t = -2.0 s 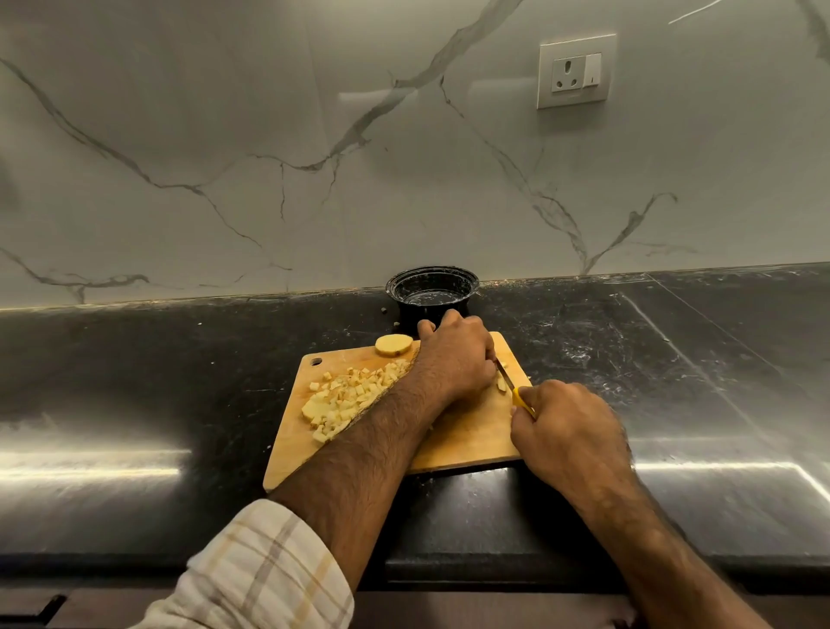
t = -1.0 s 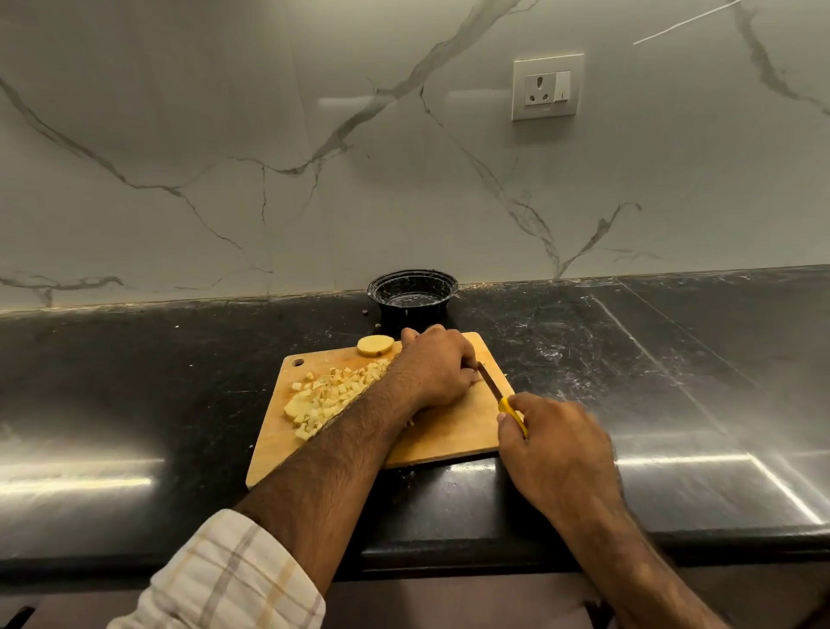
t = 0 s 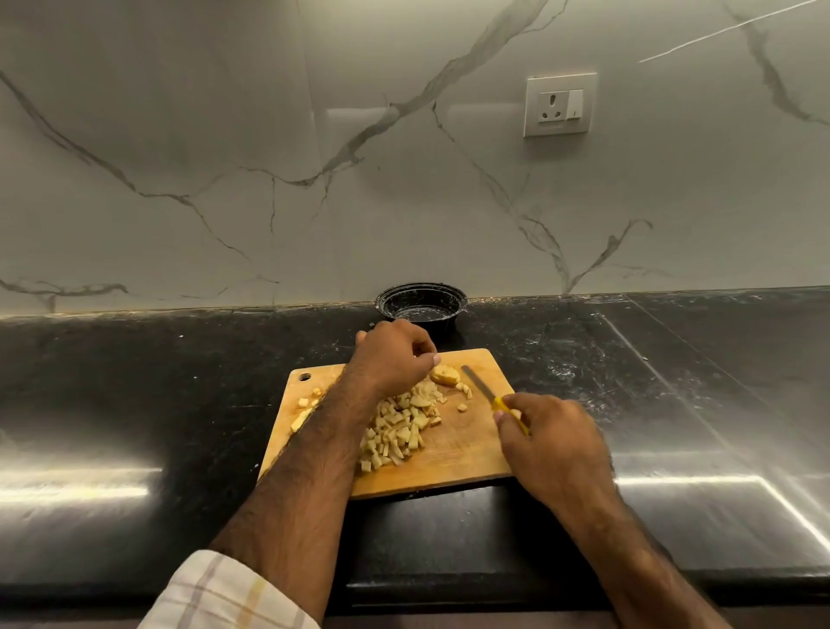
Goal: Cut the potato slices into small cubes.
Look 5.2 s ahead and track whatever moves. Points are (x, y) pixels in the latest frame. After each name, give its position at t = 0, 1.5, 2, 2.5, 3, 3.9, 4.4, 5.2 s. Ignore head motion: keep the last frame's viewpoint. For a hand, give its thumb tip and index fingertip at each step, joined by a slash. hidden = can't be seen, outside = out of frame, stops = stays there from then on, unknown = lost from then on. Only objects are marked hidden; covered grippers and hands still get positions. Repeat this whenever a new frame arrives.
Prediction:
yellow-handled knife: (495, 402) (497, 401) (505, 400) (523, 393) (508, 397) (496, 402) (498, 393) (491, 395)
small potato piece: (445, 375) (453, 370) (457, 357) (481, 373) (482, 372) (471, 373) (470, 374) hidden
left hand: (438, 351)/(435, 350) (457, 371)/(461, 366) (455, 356)/(457, 346) (475, 370)/(479, 366) (473, 369)/(474, 365) (468, 370)/(460, 367) (463, 373)/(462, 370) (452, 354)/(447, 352)
right hand: (501, 404)/(505, 404) (504, 397)/(505, 396) (509, 395)/(511, 400) (522, 395)/(530, 407) (508, 403)/(511, 417) (498, 401)/(503, 417) (499, 398)/(511, 414) (498, 389)/(499, 401)

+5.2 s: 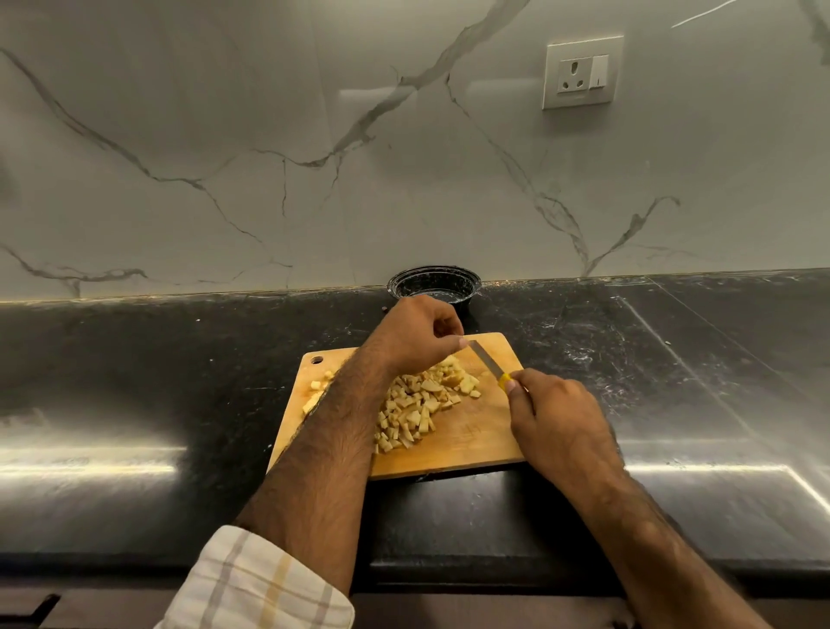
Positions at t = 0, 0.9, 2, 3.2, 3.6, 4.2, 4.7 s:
yellow-handled knife: (503, 379) (497, 392) (512, 369) (490, 391) (495, 392) (485, 392) (486, 392)
left hand: (464, 338)/(459, 335) (451, 328)/(442, 328) (452, 346)/(433, 349) (457, 355)/(454, 356) (467, 356)/(460, 358) (452, 357)/(448, 357) (444, 360)/(444, 362)
right hand: (511, 372)/(512, 385) (498, 394)/(505, 391) (512, 368)/(518, 380) (492, 394)/(500, 409) (495, 396)/(501, 400) (485, 394)/(492, 396) (483, 392)/(491, 395)

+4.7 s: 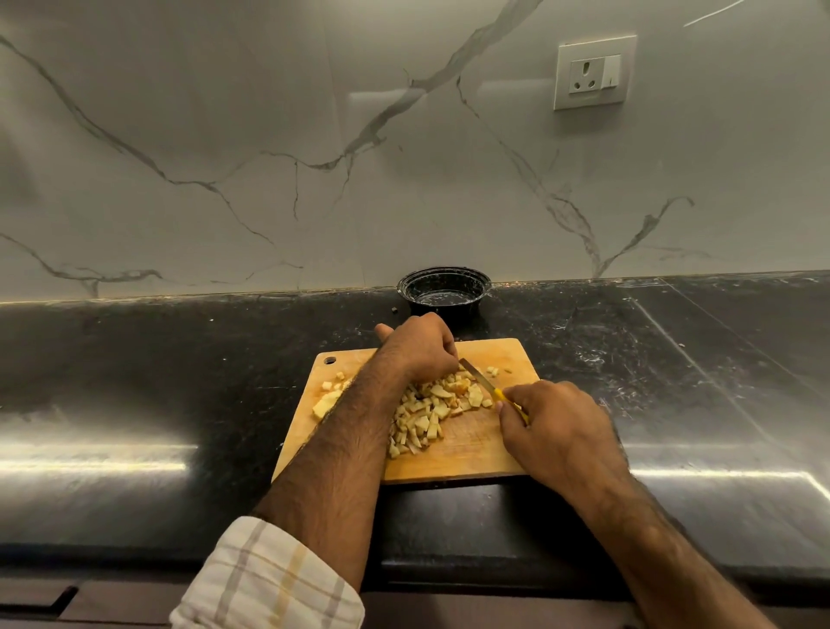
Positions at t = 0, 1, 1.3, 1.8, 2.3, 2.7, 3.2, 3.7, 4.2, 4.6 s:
yellow-handled knife: (497, 393) (541, 377) (500, 391) (509, 390) (492, 391) (474, 384) (501, 375) (505, 379) (501, 381) (507, 377)
round potato slice: hidden hidden hidden (417, 340) (419, 339) (418, 326) (436, 328) (448, 353) (465, 356) (473, 356)
left hand: (454, 361)/(454, 363) (451, 330)/(439, 333) (449, 329)/(434, 334) (428, 346)/(414, 329) (431, 350)/(413, 327) (423, 344)/(412, 317) (447, 350)/(439, 324) (444, 369)/(453, 332) (466, 372)/(473, 335) (475, 351)/(474, 329)
right hand: (494, 393)/(501, 396) (541, 381)/(551, 400) (503, 391)/(515, 396) (514, 388)/(522, 394) (493, 394)/(504, 399) (481, 389)/(490, 399) (504, 374)/(512, 393) (506, 377)/(517, 394) (506, 378)/(514, 389) (509, 373)/(518, 387)

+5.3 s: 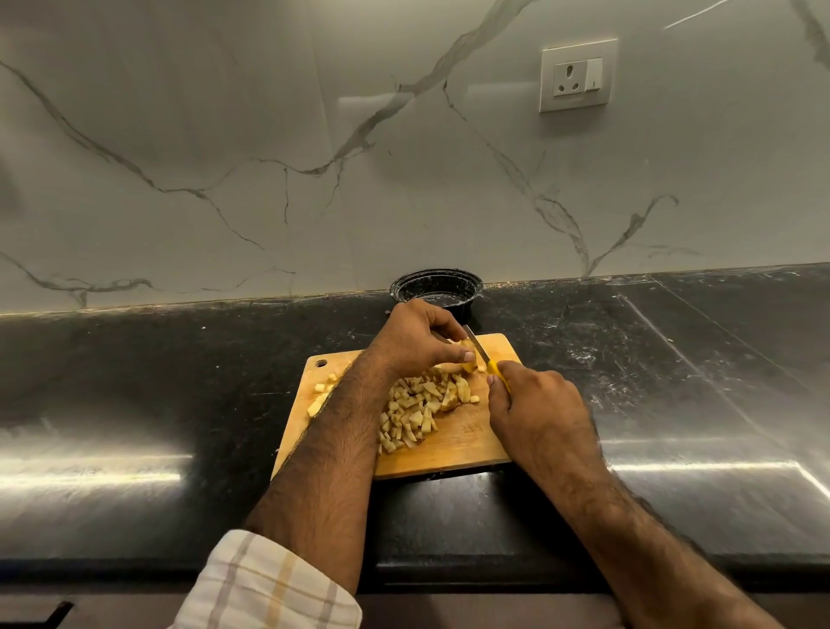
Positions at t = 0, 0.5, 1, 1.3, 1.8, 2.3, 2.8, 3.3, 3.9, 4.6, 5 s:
yellow-handled knife: (490, 364) (484, 363) (481, 371) (479, 381) (487, 391) (490, 377) (529, 375) (502, 389) (523, 377) (514, 381) (516, 373)
round potato slice: (468, 357) (467, 357) (465, 358) (461, 362) (454, 355) (411, 349) (489, 372) (461, 330) (478, 349) (487, 363) (489, 359)
round potato slice: hidden hidden (482, 362) (482, 362) (482, 362) (482, 362) (508, 376) (466, 331) (482, 351) (491, 367) (492, 363)
left hand: (468, 353)/(464, 337) (467, 353)/(460, 340) (456, 360)/(459, 350) (448, 362)/(456, 358) (444, 351)/(448, 345) (409, 326)/(421, 326) (496, 379)/(497, 360) (447, 319)/(450, 320) (464, 330)/(479, 325) (487, 366)/(492, 357) (492, 363)/(489, 345)
right hand: (492, 370)/(499, 376) (486, 367)/(495, 379) (487, 383)/(490, 393) (485, 391)/(489, 406) (490, 398)/(502, 422) (490, 378)/(501, 399) (530, 376)/(540, 391) (502, 389)/(512, 394) (525, 381)/(536, 396) (513, 382)/(527, 387) (519, 382)/(533, 390)

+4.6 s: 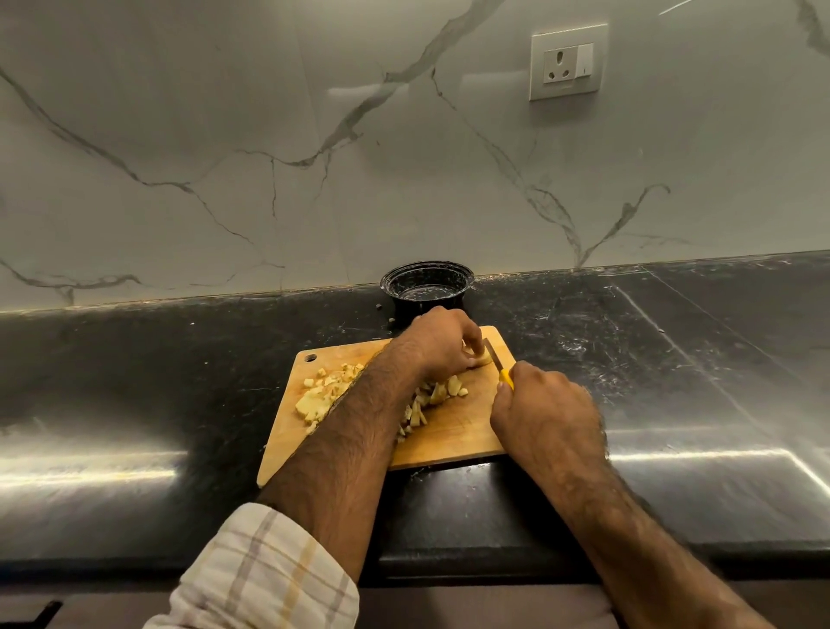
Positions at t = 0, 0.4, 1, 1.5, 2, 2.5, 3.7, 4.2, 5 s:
yellow-handled knife: (503, 374) (505, 365) (499, 361) (493, 379) (485, 380) (490, 362) (492, 369) (484, 362) (470, 365)
round potato slice: (477, 355) (479, 352) (468, 335) (431, 318) (450, 331) (460, 331) (474, 355) stops
round potato slice: (480, 359) (482, 356) (475, 355) (438, 343) (465, 350) (465, 350) (477, 359) stops
left hand: (477, 359)/(482, 349) (482, 356)/(479, 338) (461, 345)/(468, 322) (421, 319)/(427, 308) (438, 326)/(443, 320) (444, 327)/(452, 320) (477, 355)/(477, 349) (464, 357)/(467, 350) (457, 355)/(458, 350)
right hand: (502, 374)/(516, 379) (508, 375)/(522, 382) (503, 369)/(514, 381) (497, 384)/(503, 393) (488, 387)/(495, 398) (491, 365)/(502, 376) (496, 384)/(498, 389) (492, 374)/(494, 377) (475, 377)/(481, 376)

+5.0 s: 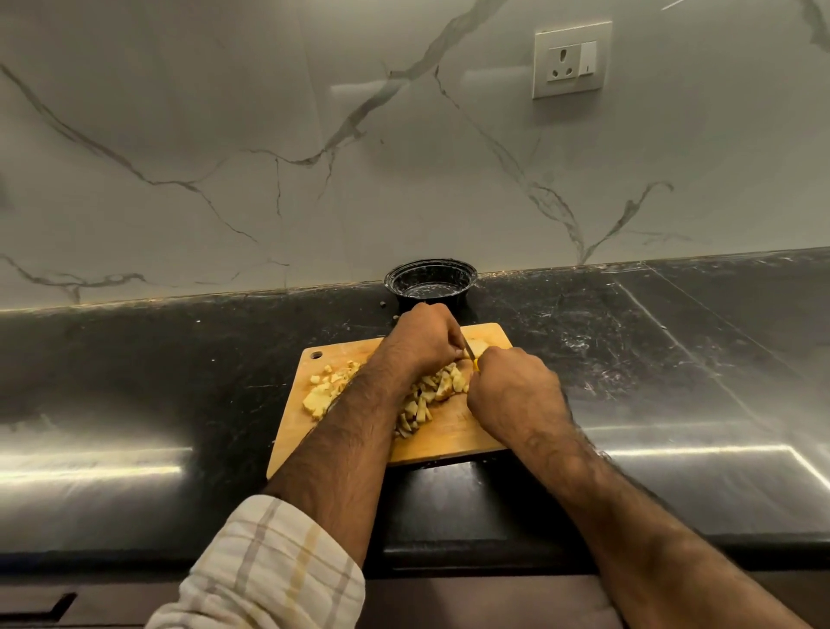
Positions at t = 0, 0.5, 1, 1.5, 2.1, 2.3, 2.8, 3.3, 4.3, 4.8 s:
yellow-handled knife: (475, 362) (514, 367) (516, 376) (520, 361) (502, 359) (497, 366) (507, 382) (510, 377) (483, 368) (511, 359)
left hand: (461, 352)/(462, 347) (465, 343)/(462, 337) (457, 347)/(469, 347) (465, 351)/(485, 352) (479, 353)/(479, 345) (477, 353)/(478, 348) (483, 360)/(484, 354) (468, 360)/(474, 342) (462, 352)/(468, 346) (468, 345)/(471, 341)
right hand: (480, 373)/(485, 372) (517, 377)/(529, 390) (518, 382)/(527, 387) (518, 368)/(527, 376) (503, 363)/(512, 370) (503, 375)/(509, 382) (508, 393)/(516, 397) (512, 386)/(523, 397) (490, 385)/(492, 383) (512, 364)/(524, 376)

